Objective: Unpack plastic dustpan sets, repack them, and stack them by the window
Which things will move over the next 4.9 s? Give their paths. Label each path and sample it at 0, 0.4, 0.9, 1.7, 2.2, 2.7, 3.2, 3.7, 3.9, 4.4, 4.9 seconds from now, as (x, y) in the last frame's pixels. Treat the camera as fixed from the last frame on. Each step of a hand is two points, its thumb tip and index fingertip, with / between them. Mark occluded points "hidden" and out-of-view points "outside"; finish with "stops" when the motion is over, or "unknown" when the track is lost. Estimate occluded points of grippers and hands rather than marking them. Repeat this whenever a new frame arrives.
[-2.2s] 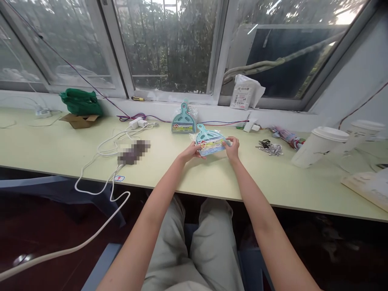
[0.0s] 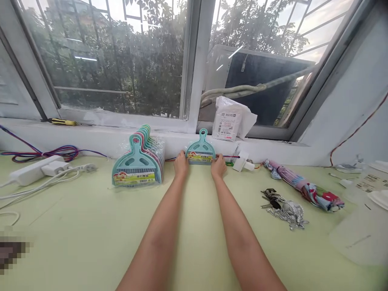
teal plastic dustpan: (136, 166) (136, 166) (136, 166) (136, 166) (141, 176) (158, 190) (159, 209) (169, 219) (171, 223) (175, 230) (202, 206)
small teal hand brush: (136, 167) (136, 167) (136, 167) (136, 167) (141, 177) (158, 190) (160, 208) (170, 218) (171, 222) (175, 229) (202, 205)
colorful paper label card: (134, 178) (134, 178) (134, 178) (134, 178) (143, 189) (165, 203) (170, 230) (179, 246) (182, 253) (187, 254) (215, 224)
clear plastic bag: (136, 165) (136, 165) (136, 165) (136, 165) (140, 175) (155, 196) (154, 235) (160, 263) (150, 283) (125, 267) outside
left hand: (187, 158)/(186, 154) (188, 159)/(186, 157) (180, 165)/(178, 162) (113, 188)/(102, 182) (128, 193)/(121, 186) (148, 216)/(145, 201) (152, 259)/(138, 216) (154, 276)/(145, 219) (149, 266)/(142, 217) (139, 234)/(142, 229) unknown
right hand: (213, 159)/(216, 156) (215, 159)/(219, 154) (223, 164)/(226, 161) (186, 225)/(177, 221) (184, 221)/(173, 217) (172, 235)/(170, 231) (182, 238)/(183, 235) (184, 242)/(198, 231) (191, 250)/(193, 232) (189, 244)/(196, 227) (216, 226)/(219, 215)

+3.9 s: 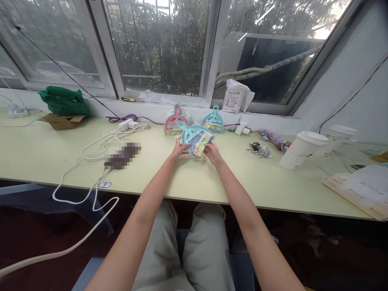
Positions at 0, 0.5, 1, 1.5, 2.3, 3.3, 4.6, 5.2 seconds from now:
teal plastic dustpan: (196, 139) (197, 145) (210, 140) (193, 143) (198, 153) (183, 145) (209, 161) (208, 160)
small teal hand brush: (196, 139) (197, 145) (210, 140) (193, 144) (197, 154) (209, 155) (210, 161) (209, 161)
colorful paper label card: (201, 145) (203, 148) (215, 142) (203, 148) (234, 142) stops
clear plastic bag: (194, 140) (184, 143) (154, 141) (121, 140) stops
right hand: (205, 144)/(206, 142) (204, 146)/(207, 143) (216, 145)/(217, 141) (205, 149)/(204, 152) (203, 144)/(201, 146) (215, 143)/(213, 146) (203, 154)/(204, 154) (199, 156)/(200, 155)

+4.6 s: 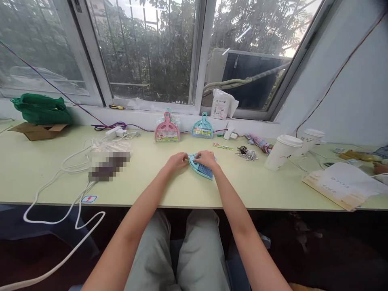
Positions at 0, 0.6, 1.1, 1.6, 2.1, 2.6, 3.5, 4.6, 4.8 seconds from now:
teal plastic dustpan: (201, 167) (200, 166) (199, 164) (195, 153) (179, 148) (180, 149) (182, 149) (184, 152) (187, 152)
small teal hand brush: (202, 167) (201, 167) (200, 165) (195, 156) (179, 149) (181, 151) (182, 149) (184, 152) (187, 152)
colorful paper label card: (223, 146) (223, 146) (223, 146) (223, 146) (219, 145) (207, 151) (188, 153) (190, 153) (192, 153)
left hand: (186, 162)/(189, 160) (185, 162)/(188, 163) (185, 162)/(189, 164) (192, 153)/(191, 150) (173, 149)/(172, 146) (175, 150)/(173, 147) (180, 156)/(176, 148) (137, 152)/(134, 144) (139, 151)/(143, 149)
right hand: (194, 160)/(195, 159) (190, 161)/(192, 161) (191, 162)/(191, 161) (194, 147)/(194, 147) (218, 146)/(221, 144) (206, 153)/(207, 151) (185, 156)/(188, 149) (192, 153)/(194, 150) (194, 153)/(197, 150)

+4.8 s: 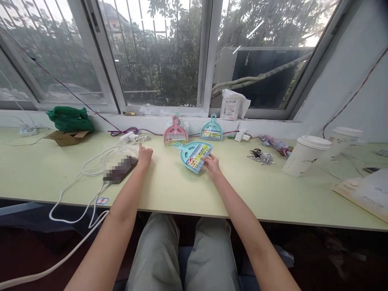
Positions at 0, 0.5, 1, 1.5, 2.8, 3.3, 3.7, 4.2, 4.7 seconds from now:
teal plastic dustpan: (195, 155) (196, 155) (195, 156) (193, 160) (199, 147) (197, 147) (197, 147) (200, 147) (201, 150)
small teal hand brush: (195, 155) (196, 155) (195, 156) (193, 160) (199, 147) (198, 147) (198, 147) (200, 148) (201, 150)
clear plastic bag: (126, 150) (154, 157) (158, 160) (163, 157) (179, 142) (185, 142) (189, 143) (196, 142) (199, 146)
left hand: (149, 155)/(152, 153) (158, 163)/(168, 160) (171, 162)/(171, 158) (170, 158)/(175, 152) (190, 153)/(198, 155) (189, 152)/(194, 152) (196, 158)/(193, 149) (198, 161)/(194, 149) unknown
right hand: (202, 157)/(205, 153) (204, 157)/(207, 153) (203, 157)/(206, 154) (200, 161)/(202, 158) (204, 153)/(205, 151) (203, 152)/(204, 150) (202, 152)/(204, 150) (210, 149)/(210, 149) (215, 147)/(211, 149)

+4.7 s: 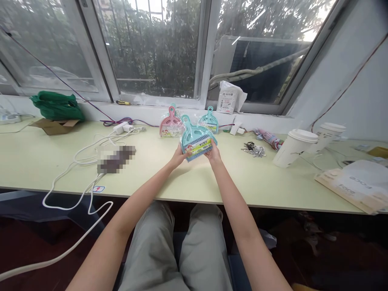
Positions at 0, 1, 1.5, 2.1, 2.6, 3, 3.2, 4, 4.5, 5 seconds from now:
teal plastic dustpan: (196, 141) (196, 135) (182, 137) (181, 144) (183, 148) (180, 148) (180, 147) (192, 149) (195, 139) (193, 143)
small teal hand brush: (196, 141) (196, 135) (182, 137) (181, 144) (183, 148) (180, 148) (180, 147) (192, 149) (195, 140) (193, 143)
colorful paper label card: (198, 147) (198, 139) (183, 141) (182, 147) (183, 150) (181, 149) (180, 149) (193, 154) (193, 147) (191, 149)
clear plastic bag: (195, 136) (196, 132) (181, 136) (181, 144) (183, 148) (180, 148) (180, 147) (192, 149) (195, 139) (193, 143)
right hand: (210, 139)/(207, 141) (200, 142)/(202, 141) (191, 149)/(191, 150) (192, 153)/(187, 154) (197, 152)/(192, 150) (194, 150)/(194, 152) (195, 148)/(197, 149) (202, 153)/(204, 147) (204, 148)/(209, 145) (201, 155)/(209, 138)

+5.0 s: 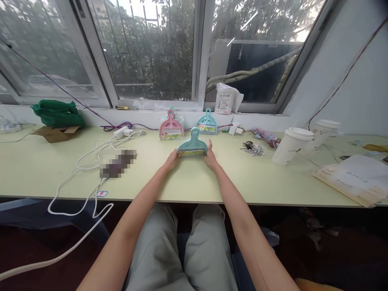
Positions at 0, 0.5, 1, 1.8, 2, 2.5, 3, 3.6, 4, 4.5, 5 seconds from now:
teal plastic dustpan: (193, 145) (197, 148) (195, 145) (191, 146) (190, 146) (197, 138) (206, 124) stops
small teal hand brush: (193, 146) (197, 149) (195, 146) (191, 147) (190, 147) (197, 139) (206, 124) stops
colorful paper label card: (192, 152) (196, 154) (194, 152) (190, 153) (189, 153) (196, 144) (205, 130) stops
clear plastic bag: (193, 145) (197, 148) (195, 145) (191, 146) (190, 146) (197, 138) (206, 124) stops
left hand: (182, 155)/(183, 152) (185, 161)/(185, 152) (184, 154)/(184, 148) (184, 159)/(180, 142) (181, 157)/(177, 141) (185, 145)/(181, 134) (197, 129)/(192, 121) (198, 129)/(195, 125) (194, 137)/(192, 129) (184, 149)/(185, 143) (162, 134)/(158, 133)
right hand: (202, 157)/(208, 141) (206, 154)/(211, 140) (208, 154)/(208, 143) (203, 155)/(205, 143) (200, 155)/(203, 142) (206, 145)/(205, 144) (212, 134)/(216, 128) (212, 130)/(218, 124) (212, 132)/(223, 126) (210, 150)/(209, 146) (207, 150)/(204, 147)

